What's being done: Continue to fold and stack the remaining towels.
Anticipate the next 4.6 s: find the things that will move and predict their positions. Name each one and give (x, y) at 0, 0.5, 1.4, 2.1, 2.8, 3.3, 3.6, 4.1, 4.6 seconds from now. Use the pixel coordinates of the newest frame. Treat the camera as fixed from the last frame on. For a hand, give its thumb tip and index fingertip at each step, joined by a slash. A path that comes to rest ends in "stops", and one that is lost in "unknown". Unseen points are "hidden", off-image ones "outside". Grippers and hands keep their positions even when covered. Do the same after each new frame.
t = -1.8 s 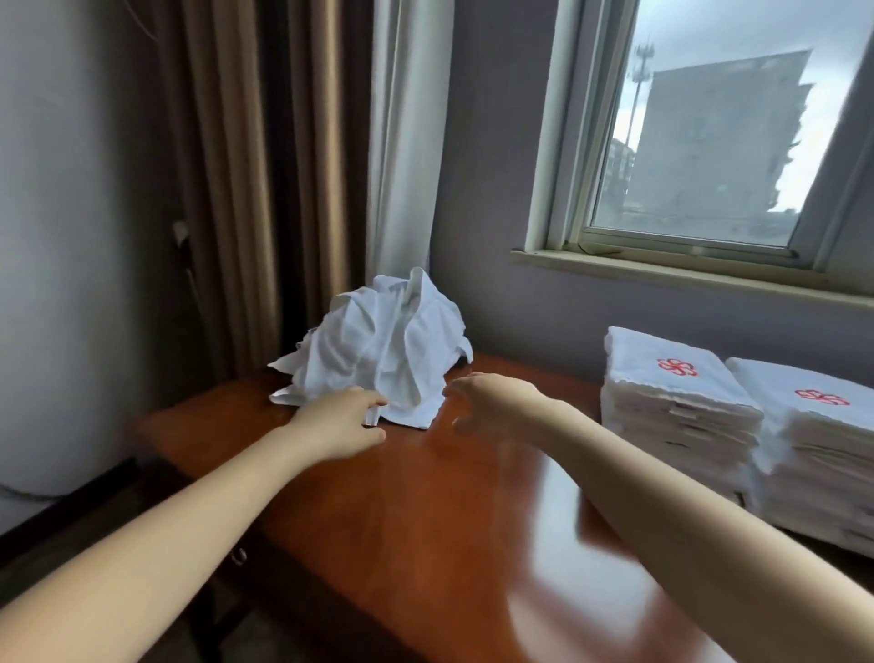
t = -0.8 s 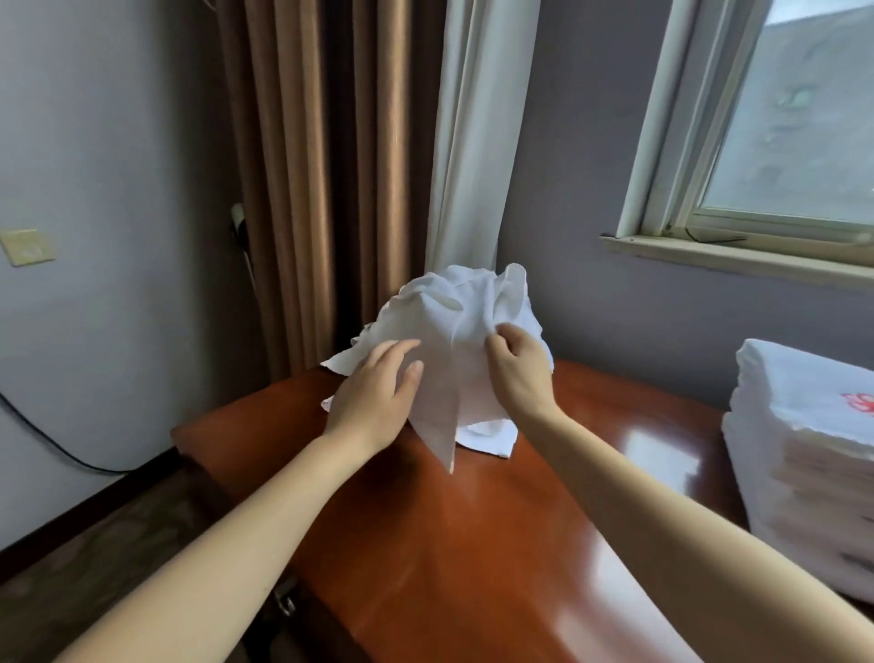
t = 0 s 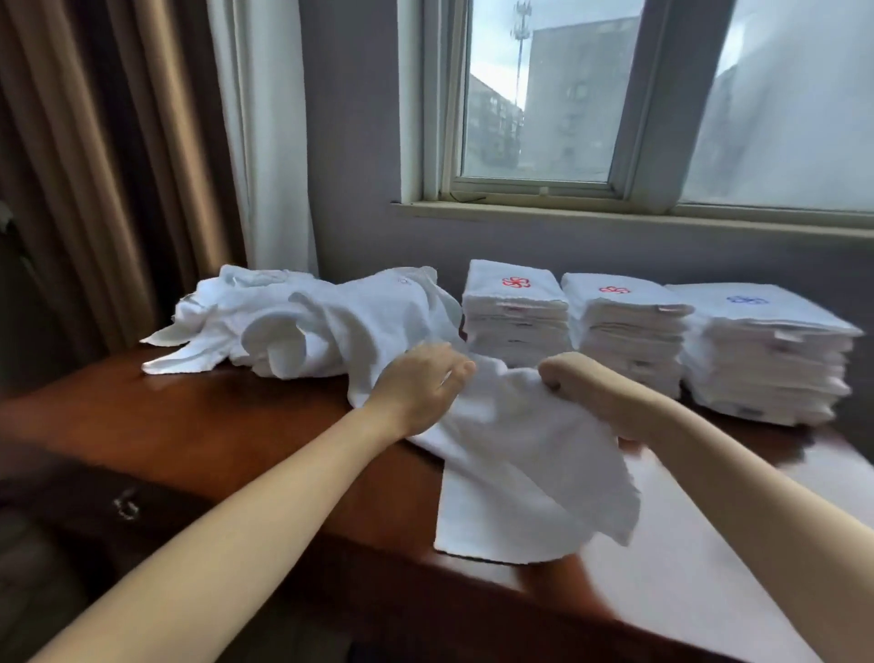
white towel with red flower logo: (471, 410) (626, 506) (600, 522) (550, 526) (498, 515) (494, 512) (493, 497) (516, 464) (530, 503)
left hand: (467, 361)/(467, 374) (626, 457)/(608, 484) (604, 472)/(587, 441) (554, 439)/(548, 440) (360, 364)/(368, 365) (381, 379)/(377, 377) (373, 362)/(369, 364) (373, 294)/(369, 301) (356, 344)/(363, 342)
right hand: (548, 386)/(565, 386) (784, 478)/(808, 482) (659, 491)/(647, 455) (658, 466)/(650, 435) (424, 384)/(436, 381) (432, 396)/(437, 380) (435, 345)/(443, 345) (432, 277)/(438, 279) (414, 366)/(406, 374)

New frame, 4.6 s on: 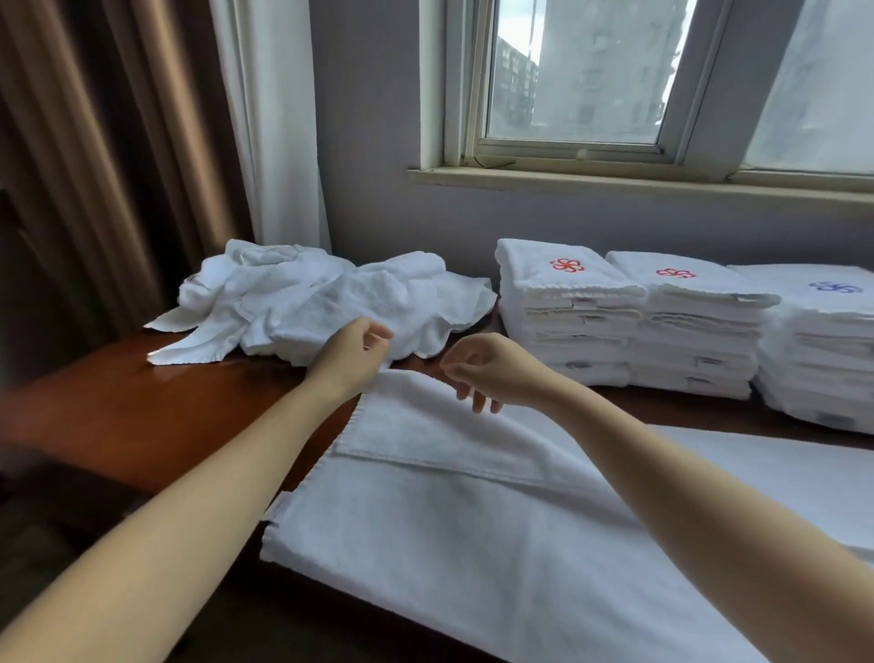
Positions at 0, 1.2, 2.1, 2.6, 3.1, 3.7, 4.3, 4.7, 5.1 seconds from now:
white towel with red flower logo: (587, 526) (614, 534) (575, 551) (571, 534) (601, 547) (601, 547) (573, 539) (592, 551) (660, 598)
left hand: (383, 338)/(390, 335) (522, 431)/(506, 391) (368, 396)/(368, 391) (367, 339)/(357, 339) (480, 440)/(472, 402) (482, 419)/(482, 394) outside (833, 593)/outside outside
right hand: (452, 367)/(442, 375) (584, 425)/(570, 401) (468, 405)/(475, 421) (480, 377)/(472, 371) (508, 441)/(499, 410) (563, 438)/(546, 415) outside outside outside

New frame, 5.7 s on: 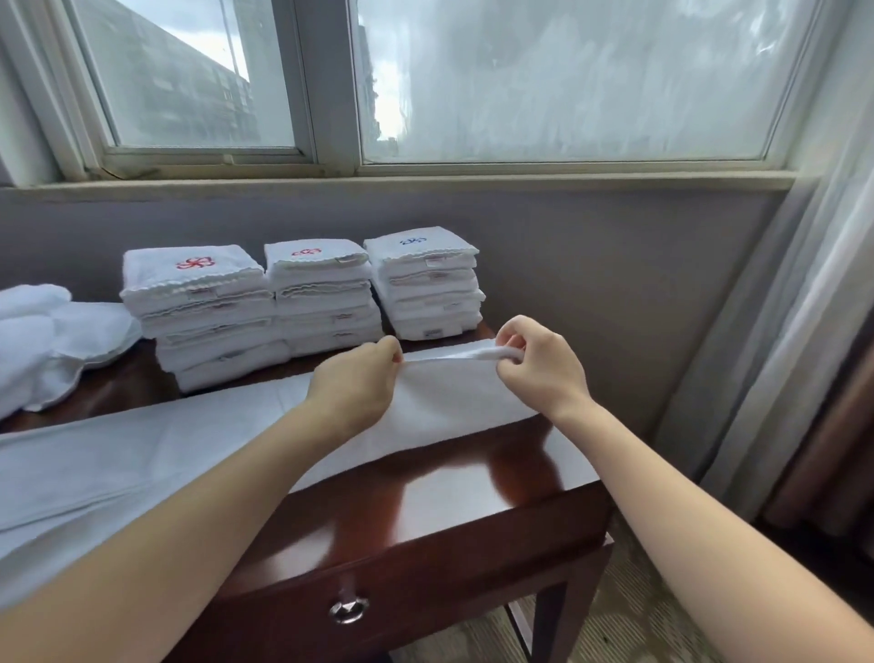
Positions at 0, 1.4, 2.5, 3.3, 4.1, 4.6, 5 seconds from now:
white towel with red flower logo: (171, 444) (243, 467) (359, 430) (357, 417) (346, 436) (148, 507) (148, 507)
left hand: (392, 354)/(392, 358) (446, 360)/(442, 362) (20, 613)/(20, 569) outside outside (142, 471)/(133, 437) (31, 506)/(25, 464)
right hand: (511, 361)/(499, 347) (479, 370)/(474, 351) (87, 520)/(79, 500) (74, 408)/(65, 417) (67, 457)/(58, 449) (193, 455)/(200, 421) (88, 481)/(107, 443)

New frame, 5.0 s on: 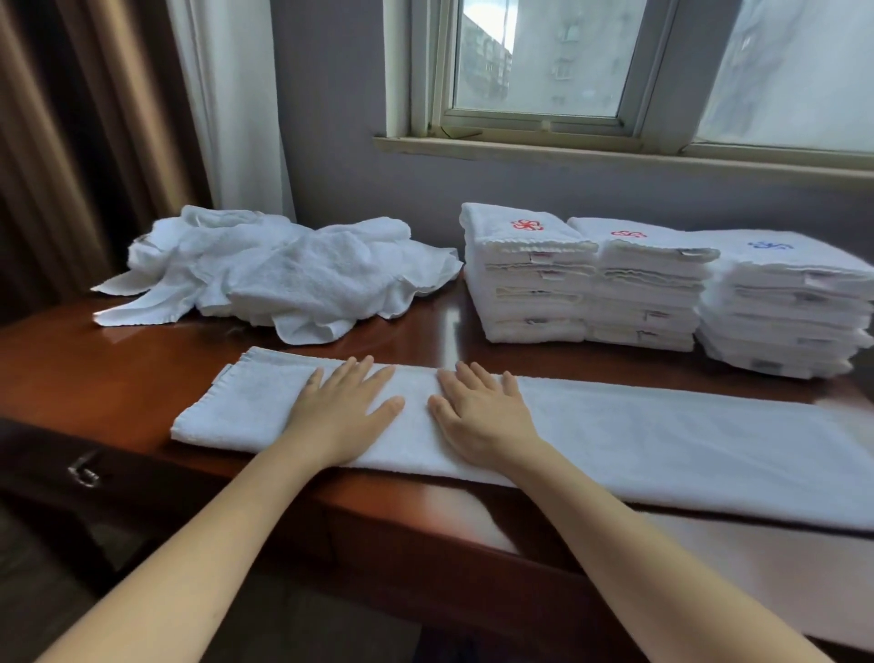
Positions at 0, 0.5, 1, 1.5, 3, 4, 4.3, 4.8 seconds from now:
white towel with red flower logo: (587, 437) (587, 437) (587, 437) (467, 423) (473, 421) (473, 421) (473, 421) (441, 413)
left hand: (398, 397)/(391, 360) (560, 415)/(548, 381) (738, 451)/(726, 412) (742, 438)/(745, 414) (567, 407)/(562, 376) (325, 401)/(317, 368) (247, 398)/(230, 370) (232, 403)/(203, 428)
right hand: (435, 394)/(440, 366) (618, 409)/(617, 384) (798, 442)/(814, 431) (820, 425)/(851, 373) (594, 398)/(587, 381) (389, 403)/(389, 362) (329, 399)/(331, 365) (331, 408)/(329, 377)

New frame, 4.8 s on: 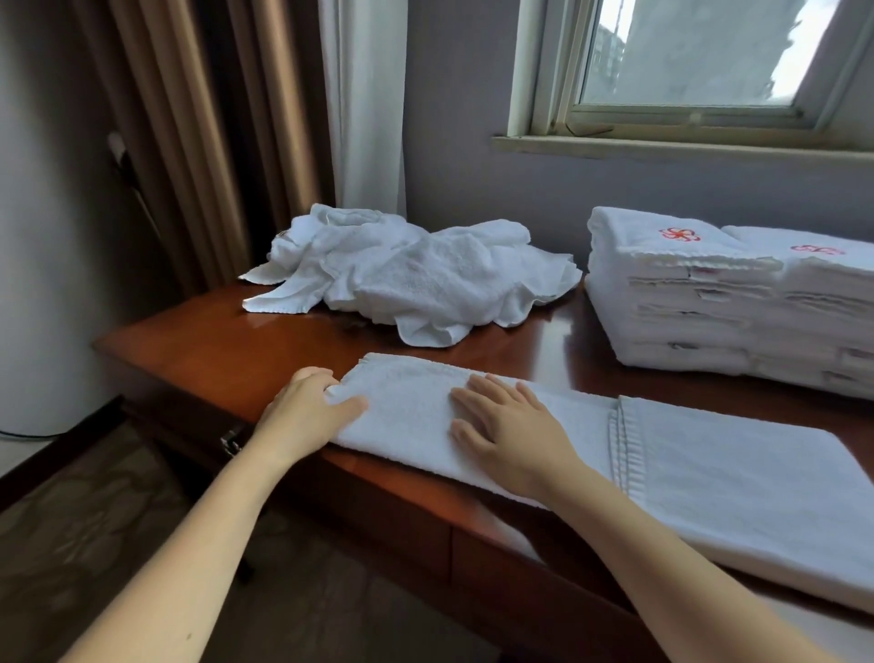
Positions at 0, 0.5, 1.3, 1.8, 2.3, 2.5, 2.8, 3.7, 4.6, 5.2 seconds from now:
white towel with red flower logo: (601, 451) (635, 466) (756, 468) (740, 493) (718, 490) (711, 490) (702, 486) (707, 514) (772, 151) (677, 217)
left hand: (360, 399)/(333, 420) (389, 352)/(364, 299) (790, 355)/(744, 295) (790, 473)/(743, 411) (806, 504)/(733, 417) (754, 481)/(698, 407) (752, 485)/(695, 410) (618, 490)/(648, 464) (672, 147)/(680, 88) (634, 224)/(624, 204)
right hand: (455, 418)/(451, 384) (459, 407)/(458, 368) (812, 413)/(772, 393) (854, 468)/(861, 421) (796, 443)/(757, 411) (794, 443)/(758, 413) (799, 457)/(772, 427) (797, 552)/(760, 452) (866, 157)/(822, 100) (736, 222)/(711, 221)

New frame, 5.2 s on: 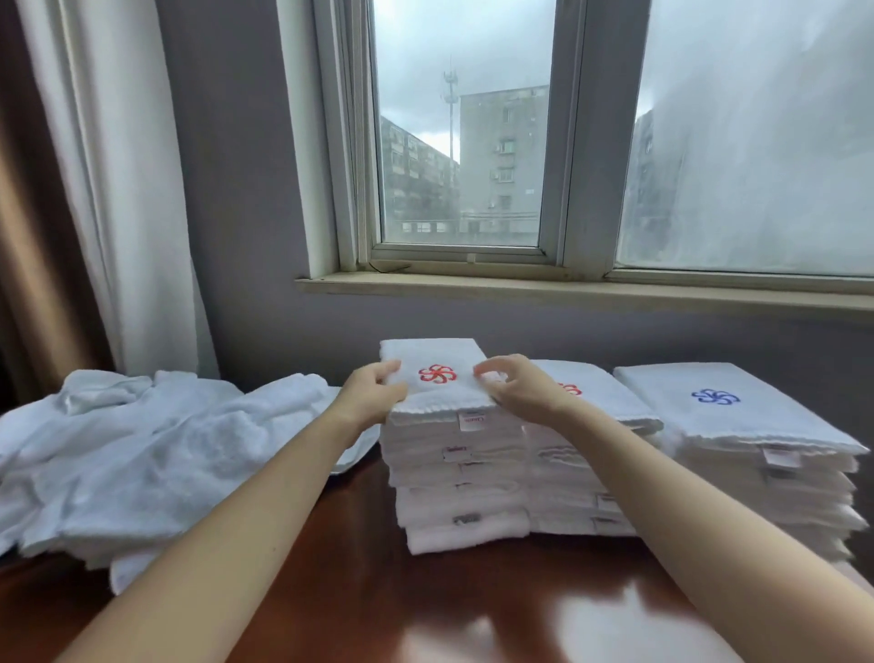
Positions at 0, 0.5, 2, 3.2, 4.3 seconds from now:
white towel with red flower logo: (218, 458) (218, 458) (218, 458) (80, 523) (751, 658)
left hand: (400, 390)/(395, 363) (419, 410)/(397, 373) (267, 480)/(277, 434) (87, 407)/(92, 405) (448, 322)/(482, 325)
right hand: (488, 378)/(471, 375) (461, 397)/(463, 414) (309, 451)/(297, 417) (193, 419)/(173, 442) (764, 251)/(842, 273)

